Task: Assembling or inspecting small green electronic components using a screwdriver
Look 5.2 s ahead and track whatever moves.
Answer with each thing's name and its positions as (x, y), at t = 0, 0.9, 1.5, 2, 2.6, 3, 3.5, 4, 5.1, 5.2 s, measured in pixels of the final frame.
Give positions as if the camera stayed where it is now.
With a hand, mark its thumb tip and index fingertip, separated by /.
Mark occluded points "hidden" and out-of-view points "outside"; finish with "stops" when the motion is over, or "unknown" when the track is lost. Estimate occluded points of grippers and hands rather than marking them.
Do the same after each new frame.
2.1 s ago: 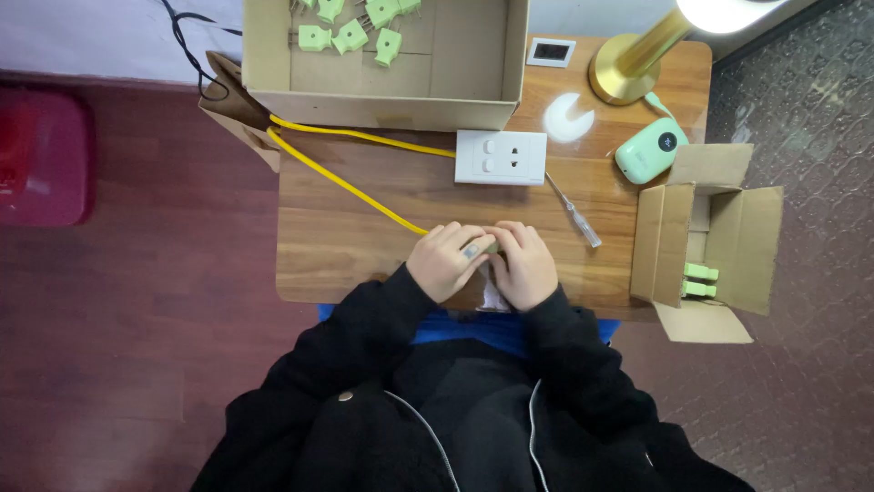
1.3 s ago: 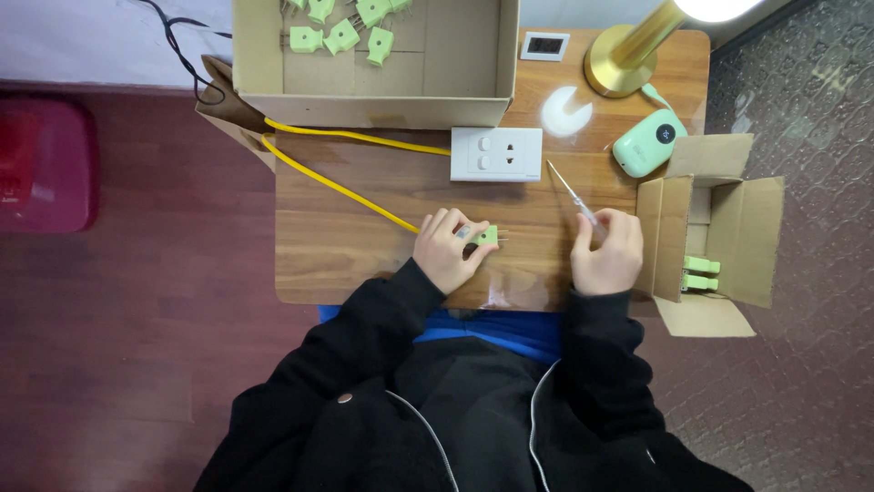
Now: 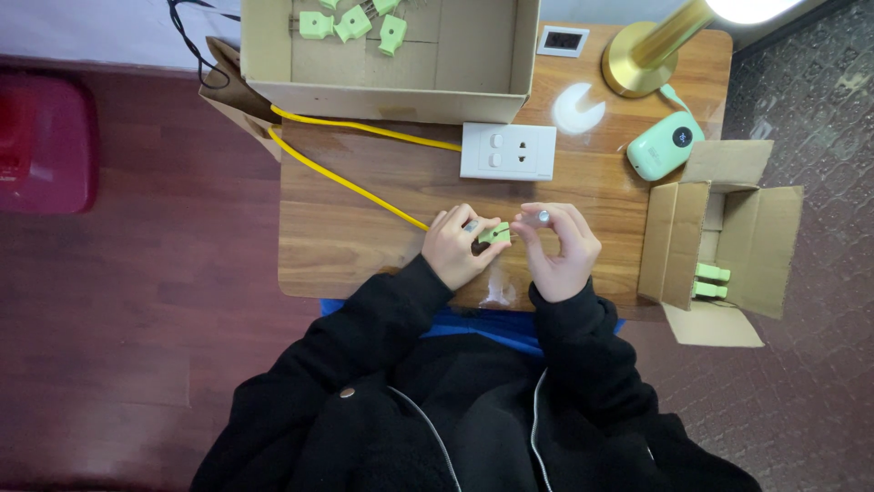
clear-handled screwdriver: (529, 221) (519, 223) (519, 239) (515, 240) (520, 238) (517, 238) (518, 232) (520, 232) (514, 243) (515, 241)
right hand: (511, 216)/(523, 207) (507, 218)/(517, 216) (499, 245)/(521, 232) (493, 250)/(517, 225) (499, 244)/(521, 233) (507, 245)/(513, 216) (523, 232)/(504, 215) (530, 226)/(502, 214) (504, 246)/(509, 236) (521, 235)/(503, 232)

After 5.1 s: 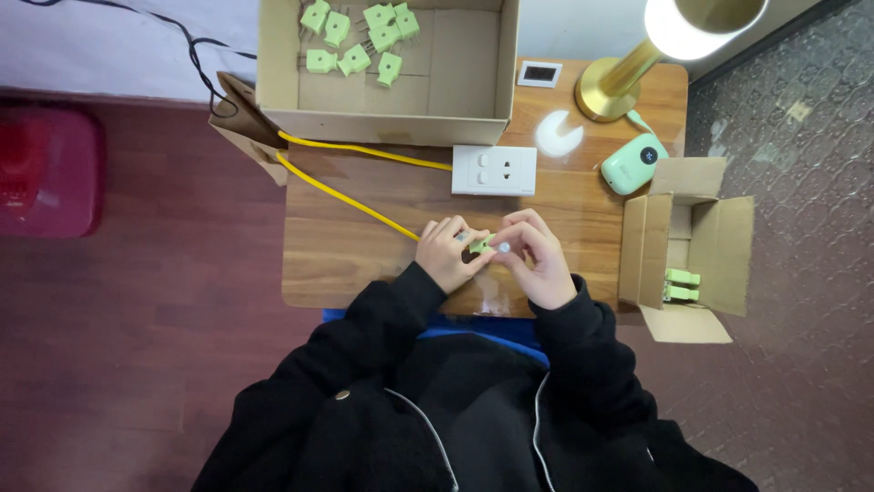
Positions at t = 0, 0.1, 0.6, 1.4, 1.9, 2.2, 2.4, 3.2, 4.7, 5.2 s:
clear-handled screwdriver: (498, 247) (499, 245) (500, 245) (500, 240) (506, 238) (505, 240) (532, 240) (565, 206) stops
green plug cover: (481, 246) (480, 246) (482, 245) (481, 245) (483, 245) (482, 244) (486, 243) (488, 240) (486, 244) (497, 226)
left hand: (493, 254)/(486, 236) (492, 253)/(485, 236) (491, 254)/(484, 236) (493, 252)/(486, 235) (493, 252)/(486, 235) (493, 252)/(486, 233) (493, 251)/(486, 233) (489, 253)/(484, 230) (467, 248)/(460, 246) (465, 248)/(460, 246)
right hand: (491, 252)/(495, 243) (506, 242)/(490, 240) (486, 252)/(495, 240) (492, 245)/(495, 232) (496, 245)/(496, 229) (495, 243)/(494, 231) (530, 241)/(533, 232) (568, 233)/(571, 222) (492, 256)/(492, 234) (508, 234)/(503, 221)

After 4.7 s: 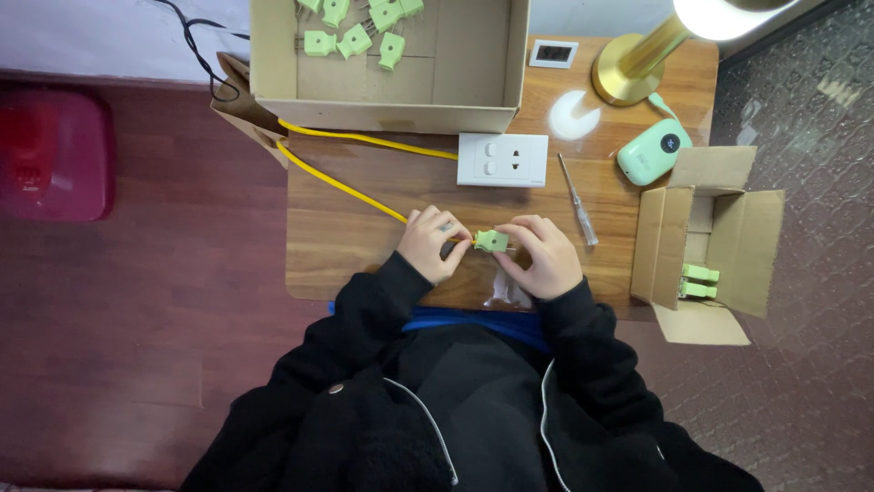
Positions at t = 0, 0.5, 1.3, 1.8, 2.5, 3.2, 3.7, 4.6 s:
green plug cover: (492, 239) (503, 220) (530, 216) stops
metal plug prong: hidden hidden (505, 237) (505, 237) (503, 237) (520, 225) stops
metal plug prong: hidden (506, 248) (506, 248) (506, 248) (506, 248) (506, 248) (504, 247) (518, 233)
right hand: (497, 252)/(498, 230) (514, 229)/(510, 215) (530, 228)/(527, 218) (528, 225)/(523, 216) (509, 238)/(509, 239) (529, 230)/(531, 230) (508, 250)/(510, 246) (526, 239)/(523, 238)

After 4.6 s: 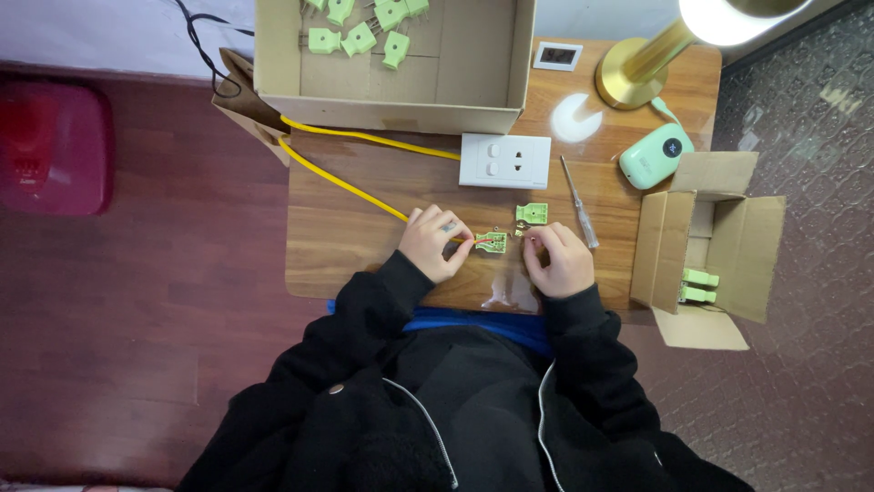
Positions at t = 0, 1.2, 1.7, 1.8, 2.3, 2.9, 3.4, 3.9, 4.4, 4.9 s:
yellow cable: (345, 186) (387, 187) stops
metal plug prong: (522, 234) hidden hidden hidden (519, 233) (509, 250) stops
left hand: (471, 244)/(466, 242) (500, 202)/(501, 199) (484, 198)/(480, 199) (482, 207)/(482, 204) (491, 257)/(489, 234) stops
right hand: (529, 240)/(526, 239) (504, 253)/(506, 234) (502, 252)/(505, 232) (503, 252)/(504, 232) (523, 235)/(525, 234) (509, 251)/(514, 249) (509, 249)/(510, 245) (510, 247)/(509, 247) (520, 247)/(515, 246) (528, 233)/(521, 228)

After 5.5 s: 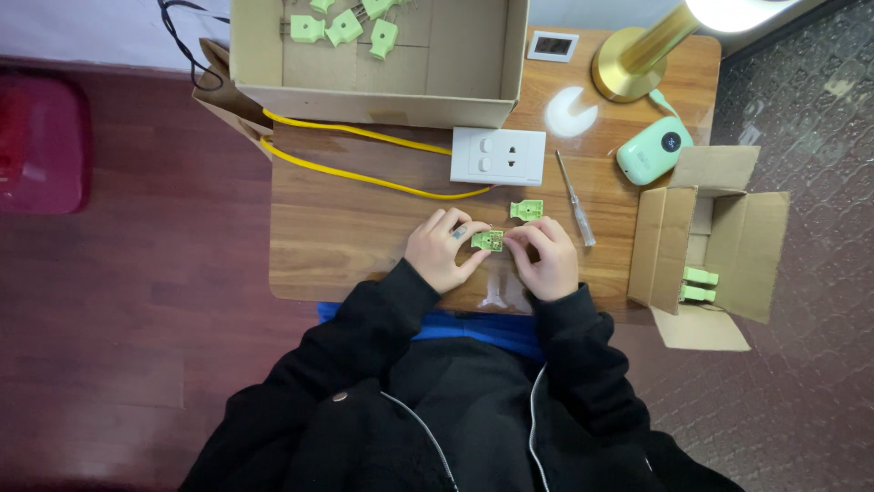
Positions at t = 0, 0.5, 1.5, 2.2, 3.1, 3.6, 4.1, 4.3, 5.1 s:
green plug cover: (527, 209) (527, 209) (526, 214) (532, 217) (489, 239) (488, 245) stops
left hand: (487, 252)/(485, 231) (487, 253)/(486, 231) (489, 251)/(487, 230) (488, 251)/(486, 230) (483, 256)/(490, 218) (486, 252)/(489, 234) (484, 256)/(483, 253) (484, 251)/(479, 249) (491, 226)/(484, 221)
right hand: (506, 235)/(508, 236) (499, 242)/(501, 238) (534, 219)/(532, 214) (532, 231)/(545, 212) (495, 251)/(495, 228) (497, 252)/(493, 237) (496, 253)/(497, 237) stops

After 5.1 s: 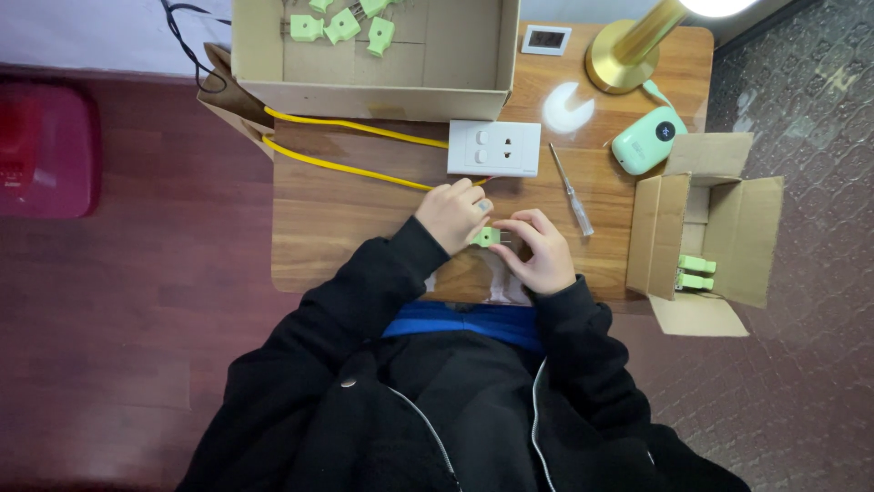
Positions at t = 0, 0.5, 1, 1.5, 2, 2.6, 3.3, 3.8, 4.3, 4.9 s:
clear-handled screwdriver: (571, 191) (571, 191) (571, 191) (571, 191) (571, 191) (571, 191) (571, 191) (573, 191) (597, 207) (528, 237)
green plug base: (485, 238) (491, 236) (489, 237) (486, 236) (487, 204) (489, 202) (487, 204) (480, 197) stops
green plug cover: (485, 236) (491, 234) (490, 235) (486, 233) (487, 202) (489, 201) (487, 203) (480, 195) stops
left hand: (488, 217)/(481, 212) (489, 241)/(480, 230) (481, 249)/(476, 235) (475, 240)/(483, 233) (475, 210)/(482, 198) (479, 211)/(483, 198) (480, 215)/(483, 201) (474, 205)/(478, 192) stops
right hand: (494, 244)/(496, 224) (491, 242)/(496, 224) (492, 243)/(497, 223) (509, 231)/(505, 217) (503, 224)/(507, 218) (503, 214)/(501, 220) (489, 206)/(497, 200) (573, 212)/(591, 206) (595, 216)/(607, 217) (538, 245)/(538, 243)

